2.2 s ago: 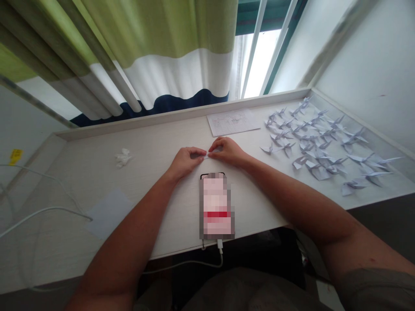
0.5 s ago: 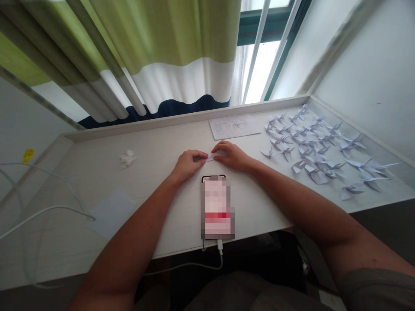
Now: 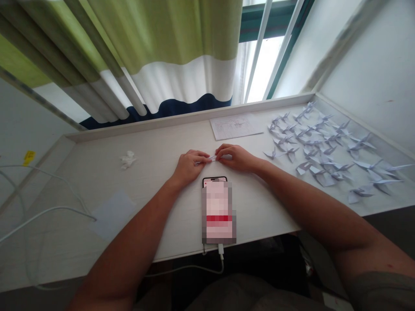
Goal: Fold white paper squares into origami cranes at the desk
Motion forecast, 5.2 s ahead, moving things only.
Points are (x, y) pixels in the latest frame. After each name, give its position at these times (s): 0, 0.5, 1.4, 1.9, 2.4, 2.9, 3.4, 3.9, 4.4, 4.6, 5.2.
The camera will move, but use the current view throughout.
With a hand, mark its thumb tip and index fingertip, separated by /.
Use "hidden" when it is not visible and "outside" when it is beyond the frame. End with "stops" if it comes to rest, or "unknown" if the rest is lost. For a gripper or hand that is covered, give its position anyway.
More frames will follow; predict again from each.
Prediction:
partly folded white paper crane: (213, 158) (214, 158) (212, 152) (210, 148) (211, 151) (210, 152) (211, 153) (208, 150) stops
left hand: (205, 162)/(213, 162) (206, 162)/(213, 163) (214, 153)/(212, 153) (213, 152)/(206, 150) (215, 155)/(211, 155) (214, 154)/(212, 155) (212, 157)/(211, 157) (210, 155)/(208, 153) (211, 152)/(208, 151) stops
right hand: (220, 160)/(215, 164) (221, 159)/(213, 158) (211, 154)/(212, 155) (212, 152)/(212, 147) (211, 152)/(212, 152) (211, 153)/(211, 153) (211, 154)/(211, 154) (207, 156)/(210, 153) (209, 153)/(210, 152) stops

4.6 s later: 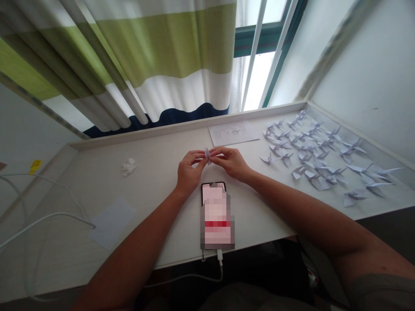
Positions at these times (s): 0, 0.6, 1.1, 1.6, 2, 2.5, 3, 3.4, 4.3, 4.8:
partly folded white paper crane: (207, 155) (207, 155) (207, 155) (208, 155) (209, 155) (210, 156) (210, 161) (209, 159) (212, 162) (213, 162)
left hand: (209, 157)/(208, 157) (208, 157)/(208, 156) (209, 157)/(208, 158) (210, 157)/(208, 157) (211, 158)/(205, 156) (214, 159)/(210, 161) (214, 161)/(209, 166) (215, 160)/(212, 162) (218, 162)/(214, 167) (218, 163)/(216, 167)

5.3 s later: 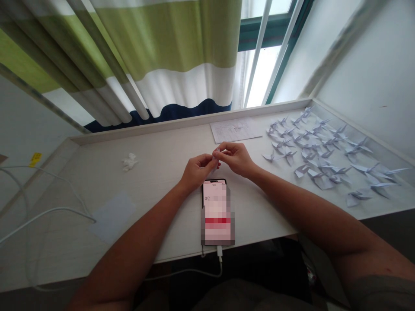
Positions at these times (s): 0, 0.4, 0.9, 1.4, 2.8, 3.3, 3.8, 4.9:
partly folded white paper crane: (215, 157) (214, 159) (216, 159) (206, 157) (209, 158) (212, 157) stops
left hand: (220, 160)/(218, 163) (217, 156)/(218, 161) (223, 161)/(219, 163) (210, 151)/(207, 155) (212, 156)/(210, 157) (217, 161)/(214, 156) (216, 160)/(213, 159) (220, 161)/(214, 162)
right hand: (211, 154)/(216, 157) (212, 153)/(214, 155) (213, 153)/(216, 156) (210, 163)/(205, 161) (210, 162)/(211, 164) (208, 158)/(217, 157) (212, 154)/(212, 156) (208, 158)/(213, 160)

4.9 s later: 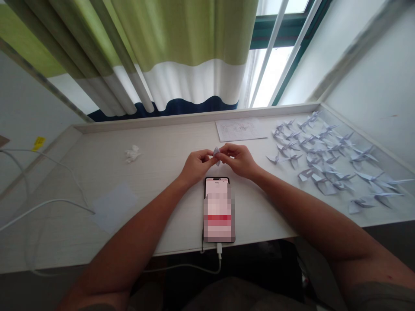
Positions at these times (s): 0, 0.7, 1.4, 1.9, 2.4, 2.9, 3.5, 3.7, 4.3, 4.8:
partly folded white paper crane: (217, 155) (217, 150) (220, 153) (215, 149) stops
left hand: (225, 159)/(219, 159) (224, 156)/(217, 149) (227, 159)/(216, 154) (222, 153)/(214, 152) (220, 151)/(209, 152) (222, 153)/(218, 152) (215, 151)/(215, 150) (215, 150)/(214, 150) (219, 152)/(213, 148) (219, 149)/(214, 149)
right hand: (214, 155)/(218, 157) (216, 153)/(218, 148) (217, 153)/(223, 157) (218, 151)/(218, 150) (217, 154)/(216, 153) (219, 151)/(220, 152) (217, 150)/(215, 151) (215, 150)/(217, 152) stops

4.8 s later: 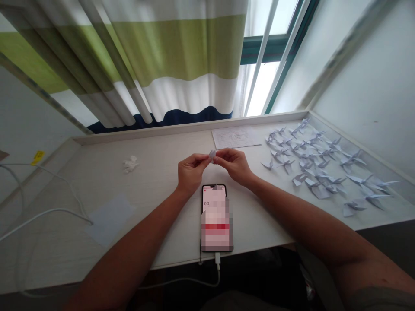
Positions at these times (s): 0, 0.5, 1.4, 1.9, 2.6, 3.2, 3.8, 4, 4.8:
partly folded white paper crane: (212, 155) (212, 157) (213, 160) (214, 158) (213, 163) stops
left hand: (214, 158)/(209, 157) (219, 162)/(214, 163) (217, 164)/(211, 168) (212, 159)/(209, 159) (212, 162)/(210, 163) (213, 161)/(210, 162) (214, 159)/(210, 161) (212, 157)/(208, 160) (213, 162)/(211, 158)
right hand: (212, 159)/(214, 158) (212, 159)/(215, 160) (213, 161)/(214, 155) (212, 162)/(213, 164) (209, 168)/(213, 170) (210, 168)/(213, 172) (209, 168)/(212, 171) (211, 165)/(211, 168) (214, 167)/(214, 172)

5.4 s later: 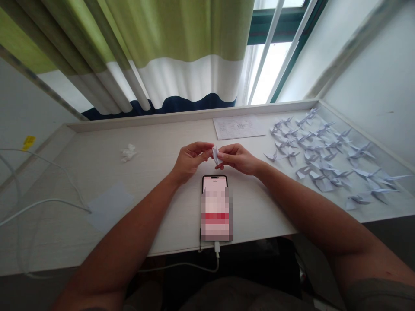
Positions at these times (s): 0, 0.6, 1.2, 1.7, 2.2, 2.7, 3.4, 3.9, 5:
right hand: (218, 157)/(216, 162) (216, 156)/(215, 161) (217, 148)/(215, 154) (215, 151)/(214, 156) stops

